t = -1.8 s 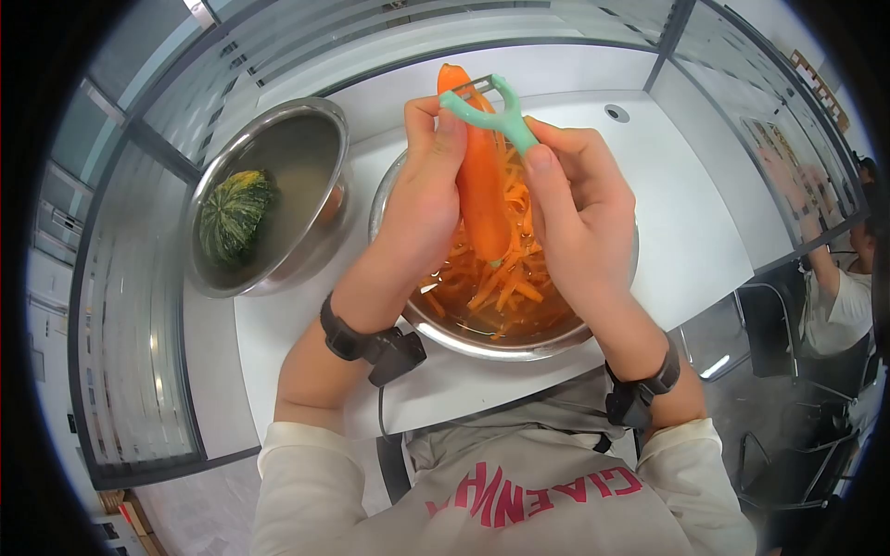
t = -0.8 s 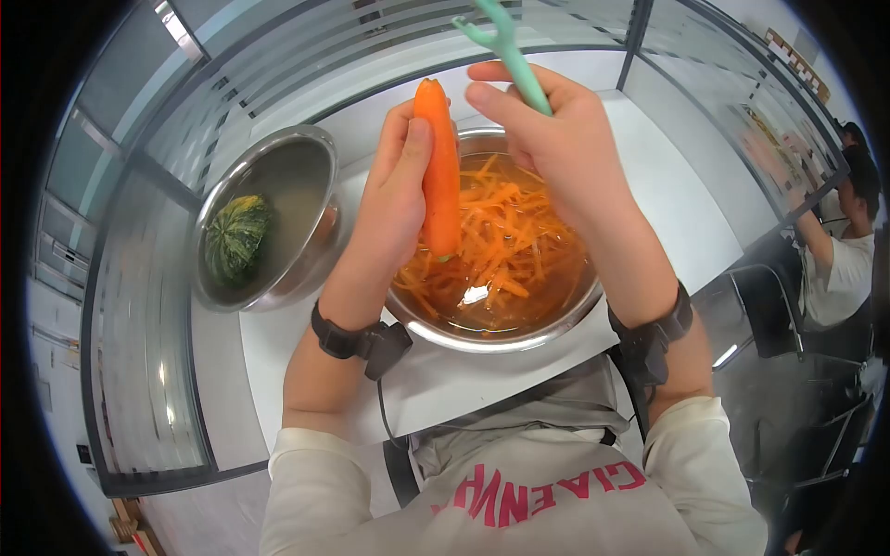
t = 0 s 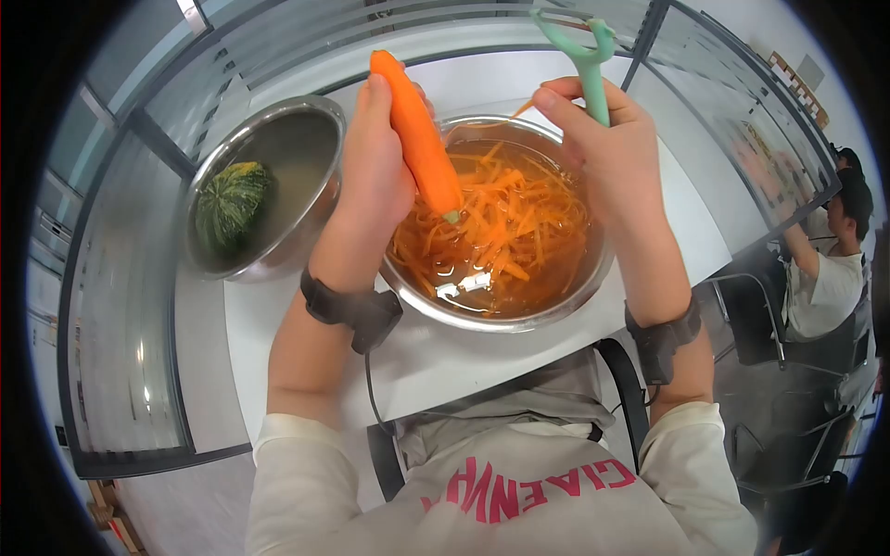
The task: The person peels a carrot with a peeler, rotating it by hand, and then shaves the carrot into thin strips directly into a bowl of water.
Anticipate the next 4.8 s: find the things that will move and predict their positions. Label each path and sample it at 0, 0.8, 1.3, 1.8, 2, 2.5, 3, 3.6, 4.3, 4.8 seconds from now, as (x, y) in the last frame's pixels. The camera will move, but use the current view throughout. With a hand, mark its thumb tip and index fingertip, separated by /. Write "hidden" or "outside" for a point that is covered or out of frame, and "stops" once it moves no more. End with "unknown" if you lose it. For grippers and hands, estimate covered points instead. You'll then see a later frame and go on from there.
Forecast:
orange carrot: (419, 135) (410, 141) (422, 144) (395, 130) (394, 128) (390, 134) (395, 138) (396, 134) (386, 139) (392, 142)
mint green Y-shaped peeler: (587, 64) (559, 103) (472, 118) (469, 188) (465, 198) (471, 203) (500, 197) (462, 195) (502, 194) (515, 186)
left hand: (375, 77)/(406, 71) (356, 69)/(399, 76) (371, 75)/(420, 76) (331, 61)/(386, 68) (326, 61)/(377, 71) (313, 60)/(359, 74) (323, 64)/(359, 79) (336, 64)/(372, 82) (311, 62)/(350, 77) (317, 65)/(354, 80)
right hand: (541, 98)/(542, 97) (553, 131)/(554, 119) (496, 142)/(490, 115) (496, 214)/(483, 189) (492, 223)/(479, 202) (495, 229)/(483, 207) (529, 224)/(510, 204) (496, 220)/(457, 189) (529, 233)/(505, 209) (531, 205)/(527, 180)

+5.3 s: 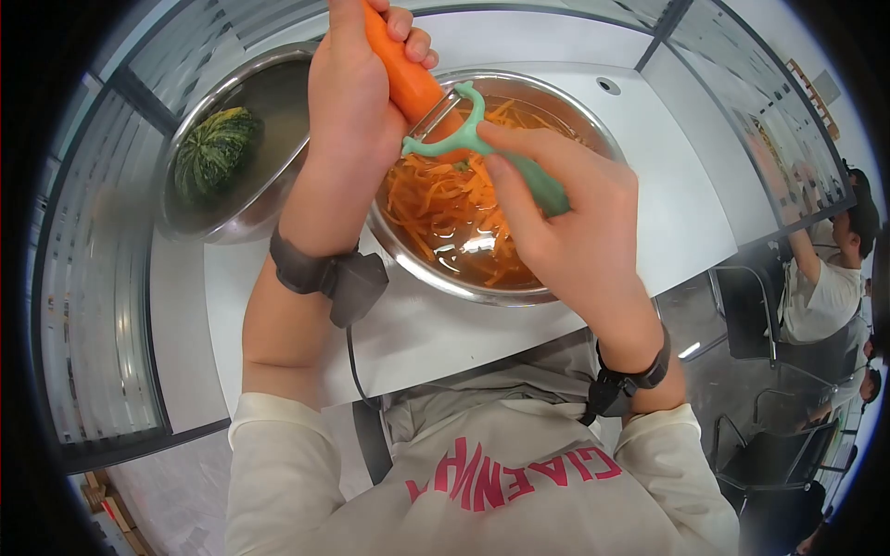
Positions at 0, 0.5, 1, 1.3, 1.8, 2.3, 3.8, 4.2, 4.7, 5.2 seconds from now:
orange carrot: (407, 78) (394, 81) (400, 81) (405, 84) (398, 84) (407, 82) (398, 89) (404, 89) (403, 91) (415, 97)
mint green Y-shaped peeler: (471, 138) (511, 153) (494, 146) (480, 133) (522, 140) (501, 145) (538, 142) (500, 148) (490, 143) (511, 168)
left hand: outside/(375, 11) outside/(349, 11) outside/(366, 16) outside/(371, 15) outside/(353, 11) outside/(371, 14) outside/(347, 18) outside/(360, 25) stops
right hand: (501, 163)/(490, 136) (546, 190)/(525, 163) (529, 166)/(515, 140) (512, 158)/(500, 135) (556, 192)/(536, 158) (530, 170)/(521, 140) (551, 164)/(553, 134) (523, 172)/(526, 144) (511, 167)/(513, 138) (533, 195)/(532, 166)

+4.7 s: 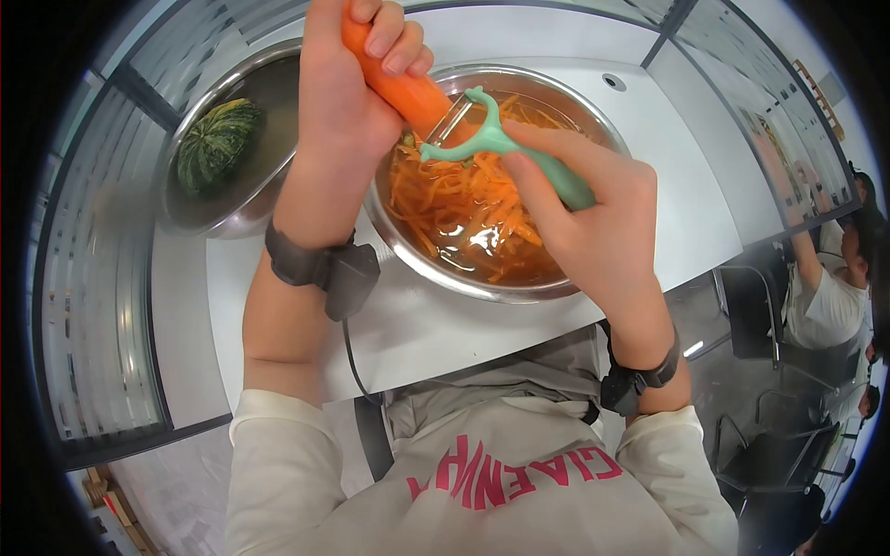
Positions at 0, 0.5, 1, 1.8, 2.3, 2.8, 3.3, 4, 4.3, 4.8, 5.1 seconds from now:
orange carrot: (403, 85) (416, 91) (400, 83) (407, 79) (388, 73) (406, 74) (392, 78) (404, 74) (398, 76) (416, 64) (419, 71)
mint green Y-shaped peeler: (492, 138) (514, 164) (546, 135) (481, 128) (530, 126) (487, 133) (504, 162) (491, 135) (485, 133) (543, 125) (532, 128)
left hand: outside/(357, 20) outside/(359, 18) outside/(335, 14) outside/(368, 16) outside/(335, 9) outside/(368, 12) outside/(340, 6) outside/(367, 6) outside/(359, 8) outside outside
right hand: (514, 162)/(516, 133) (536, 191)/(535, 161) (574, 171)/(563, 143) (509, 153)/(506, 122) (568, 182)/(546, 146) (520, 161)/(511, 129) (524, 180)/(517, 159) (524, 166)/(513, 131) (515, 161)/(507, 133) (567, 175)/(550, 141) (578, 178)/(551, 146)

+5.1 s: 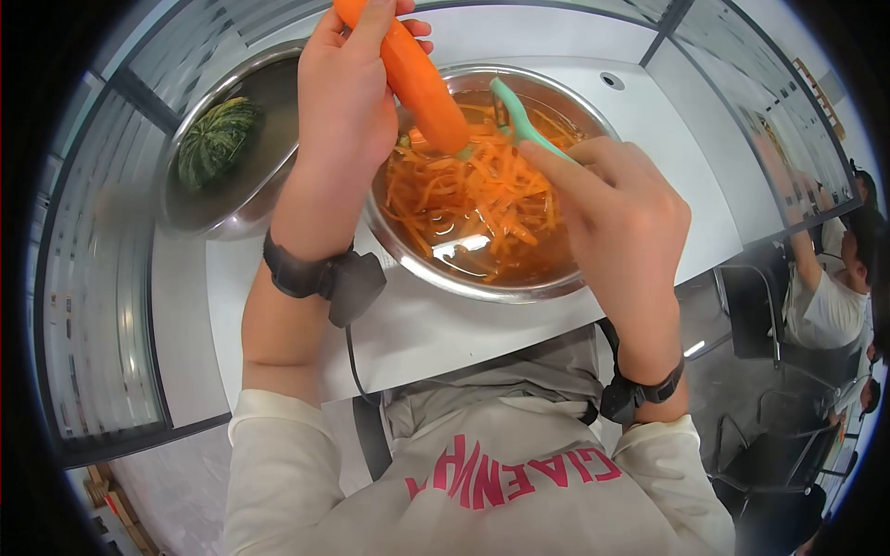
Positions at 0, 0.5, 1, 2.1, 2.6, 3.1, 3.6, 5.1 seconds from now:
orange carrot: (412, 74) (400, 80) (399, 79) (393, 86) (402, 82) stops
mint green Y-shaped peeler: (524, 129) (525, 132) (513, 155) (523, 133) (471, 130) (488, 148) (533, 133) (538, 132)
left hand: outside outside outside outside/(338, 8) outside/(365, 14) (335, 0)/(353, 18) outside/(345, 11) outside/(342, 9)
right hand: (571, 179)/(543, 147) (556, 169)/(542, 139) (547, 182)/(536, 163) (549, 159)/(548, 134) (499, 156)/(499, 133) (511, 174)/(511, 154) (585, 186)/(550, 148) (581, 174)/(556, 144)

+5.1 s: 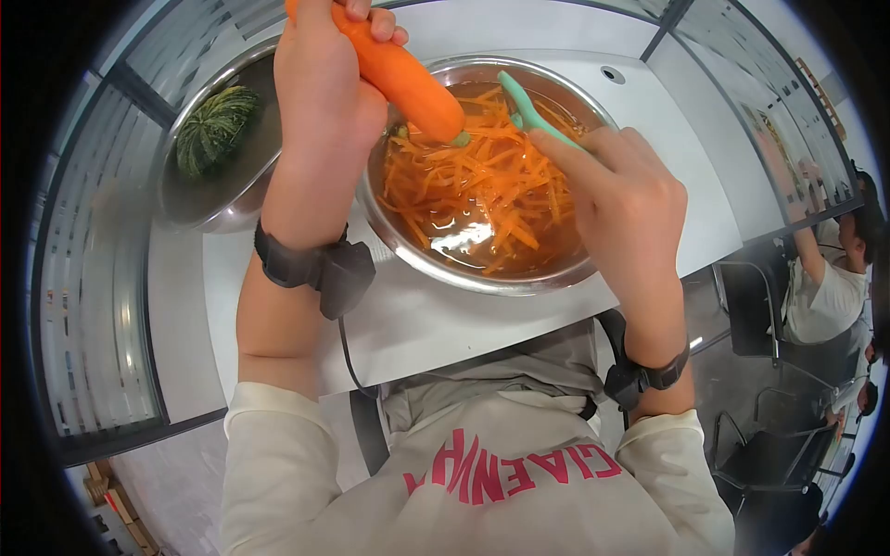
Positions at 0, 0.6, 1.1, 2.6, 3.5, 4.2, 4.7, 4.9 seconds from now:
orange carrot: (391, 71) (397, 68) (369, 63) (512, 59) (410, 9) (417, 21) (434, 29) (424, 26)
mint green Y-shaped peeler: (533, 121) (467, 114) (517, 144) outside outside outside outside outside
left hand: outside/(334, 0) outside/(347, 2) outside (460, 19)/(514, 51) outside outside outside outside
right hand: (577, 163)/(552, 132) (504, 140)/(492, 115) (542, 172)/(534, 147) (565, 25)/(548, 17) (553, 22)/outside (546, 21)/outside (543, 15)/outside (536, 18)/outside

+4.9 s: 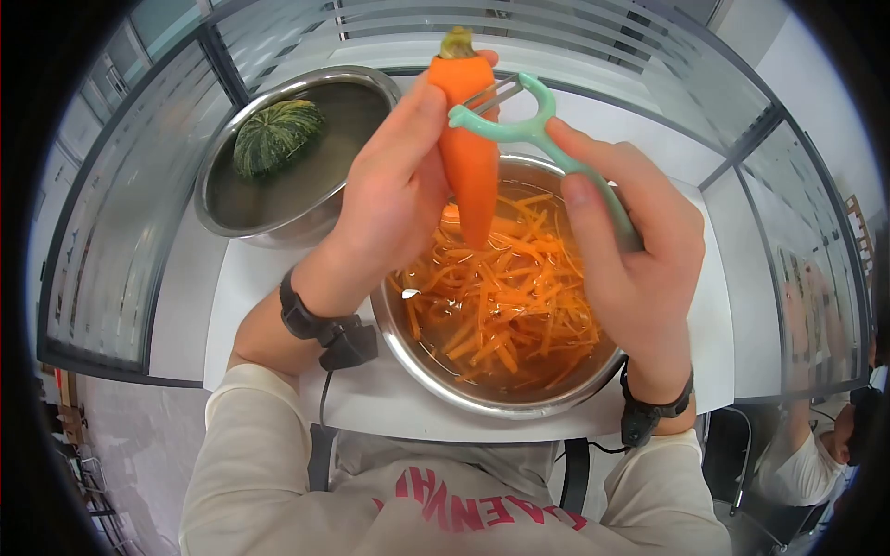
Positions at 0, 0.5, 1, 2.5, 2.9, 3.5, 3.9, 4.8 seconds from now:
orange carrot: (470, 146) (423, 112) (422, 108) (476, 168) (473, 174) (474, 183) (463, 173) (402, 127)
mint green Y-shaped peeler: (537, 132) (502, 184) (567, 199) (538, 141) (534, 144) (528, 146) (514, 156) (514, 252)
left hand: (426, 80)/(483, 59) (356, 54)/(425, 33) (366, 53)/(416, 38) (426, 94)/(492, 75) (420, 95)/(487, 78) (416, 96)/(481, 80) (405, 91)/(466, 73) (318, 61)/(367, 33)
right hand: (578, 180)/(557, 134) (553, 220)/(521, 188) (599, 235)/(580, 217) (572, 204)/(548, 157) (568, 212)/(540, 161) (567, 215)/(528, 162) (552, 224)/(518, 171) (545, 280)/(530, 263)

